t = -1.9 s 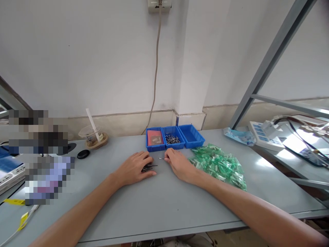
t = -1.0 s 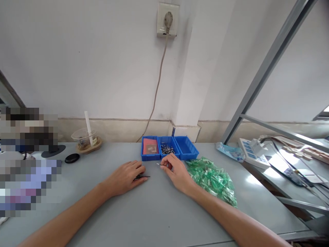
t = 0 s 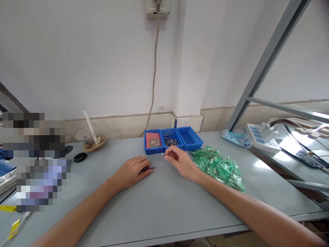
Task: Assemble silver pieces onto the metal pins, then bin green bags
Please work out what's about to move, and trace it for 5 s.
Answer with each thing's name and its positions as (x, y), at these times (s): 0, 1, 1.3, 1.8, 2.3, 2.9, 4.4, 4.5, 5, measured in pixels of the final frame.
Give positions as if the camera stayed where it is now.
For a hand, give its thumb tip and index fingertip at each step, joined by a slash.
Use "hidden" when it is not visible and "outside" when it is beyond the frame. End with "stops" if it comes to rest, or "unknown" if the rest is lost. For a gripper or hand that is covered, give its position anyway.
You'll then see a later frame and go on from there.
small silver piece: (163, 154) (168, 148) (172, 145) (160, 164) (157, 168) (161, 165) (165, 154) stops
right hand: (165, 156)/(167, 158) (170, 146)/(173, 156) (171, 144)/(176, 152) (161, 165)/(161, 165) (161, 173)/(157, 173) (168, 162)/(167, 166) (169, 156)/(168, 156) (170, 155)/(169, 155) (169, 156)/(166, 157)

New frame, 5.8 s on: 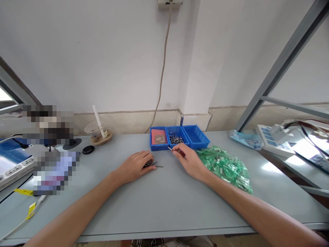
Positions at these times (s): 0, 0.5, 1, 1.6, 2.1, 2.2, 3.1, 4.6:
small silver piece: (171, 149) (171, 148) (174, 145) (174, 145) (173, 146) (174, 146) (174, 145) (158, 163)
left hand: (155, 167)/(151, 165) (153, 164)/(152, 164) (152, 162)/(156, 162) (153, 163)/(157, 162) (153, 163)/(156, 164) (154, 164)/(155, 164) (155, 168)/(150, 162) (156, 165)/(148, 163)
right hand: (175, 151)/(173, 152) (175, 150)/(173, 151) (177, 148)/(174, 149) (176, 148)/(174, 149) (176, 149)/(173, 150) (176, 149)/(174, 150) (176, 145)/(181, 154) (162, 175)/(156, 164)

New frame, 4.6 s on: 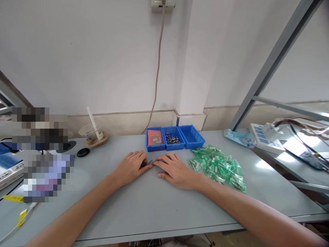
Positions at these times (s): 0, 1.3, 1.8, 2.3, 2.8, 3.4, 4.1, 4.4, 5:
small silver piece: (154, 163) (160, 158) (163, 157) (163, 157) (163, 156) (164, 153) stops
left hand: (152, 165)/(144, 164) (149, 166)/(144, 165) (148, 165)/(145, 163) (148, 163)/(149, 160) (148, 164)/(148, 163) (148, 164)/(146, 163) (147, 162)/(152, 156) (147, 162)/(152, 157) (148, 162)/(146, 156)
right hand: (158, 175)/(152, 165) (169, 159)/(162, 159) (169, 156)/(165, 158) (169, 156)/(165, 159) (170, 156)/(166, 159) (171, 155)/(168, 156) stops

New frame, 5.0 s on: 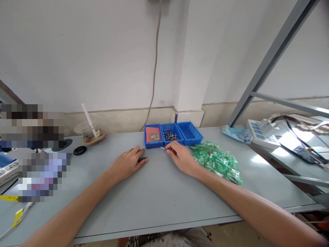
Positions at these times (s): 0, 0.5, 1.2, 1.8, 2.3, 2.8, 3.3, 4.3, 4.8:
bunch of dark metal pins: (141, 160) (141, 160) (141, 159) (142, 159) (145, 160) (148, 160) (150, 161) stops
small silver piece: (163, 148) (164, 146) (167, 143) (171, 142) (167, 147) (175, 138) (161, 156) (162, 158) (164, 153)
left hand: (147, 159)/(145, 153) (147, 158)/(146, 149) (146, 160)/(141, 157) (146, 160)/(142, 159) (148, 162)/(145, 161) (150, 161)/(146, 160) (155, 164)/(153, 156) (154, 164)/(158, 158) (153, 164)/(155, 160)
right hand: (169, 150)/(167, 152) (169, 148)/(166, 149) (171, 146)/(169, 147) (173, 142)/(172, 147) (170, 148)/(171, 150) (176, 139)/(177, 148) (166, 156)/(162, 158) (166, 158)/(164, 156) (170, 152)/(169, 155)

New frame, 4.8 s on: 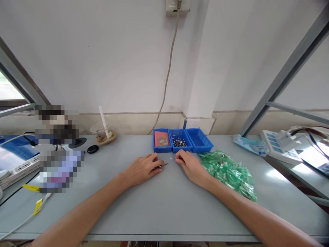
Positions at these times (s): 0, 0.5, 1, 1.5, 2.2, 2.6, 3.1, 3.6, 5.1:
small silver piece: (172, 158) (174, 158) (177, 152) (177, 152) (176, 151) (176, 152) (181, 149) (178, 152) (165, 168)
right hand: (178, 158)/(177, 162) (179, 159)/(178, 160) (181, 153)/(177, 156) (179, 154)/(180, 153) (178, 154)/(179, 155) (178, 154)/(178, 158) (181, 151)/(182, 152) (179, 153)/(180, 154) (171, 172)/(163, 171)

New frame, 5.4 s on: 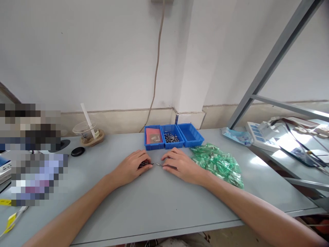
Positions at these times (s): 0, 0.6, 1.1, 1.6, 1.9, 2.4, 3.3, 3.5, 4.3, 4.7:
small silver piece: (159, 165) (164, 160) (164, 158) (165, 155) (165, 151) (167, 147) (170, 145) (169, 147) (176, 141) (172, 143)
right hand: (165, 168)/(161, 170) (170, 158)/(170, 161) (169, 157)/(166, 160) (171, 156)/(169, 157) (169, 154)/(169, 156) (169, 148)/(168, 152) (172, 145)/(171, 150) (172, 147)/(170, 151) (176, 139)/(177, 150) (174, 141)/(171, 147)

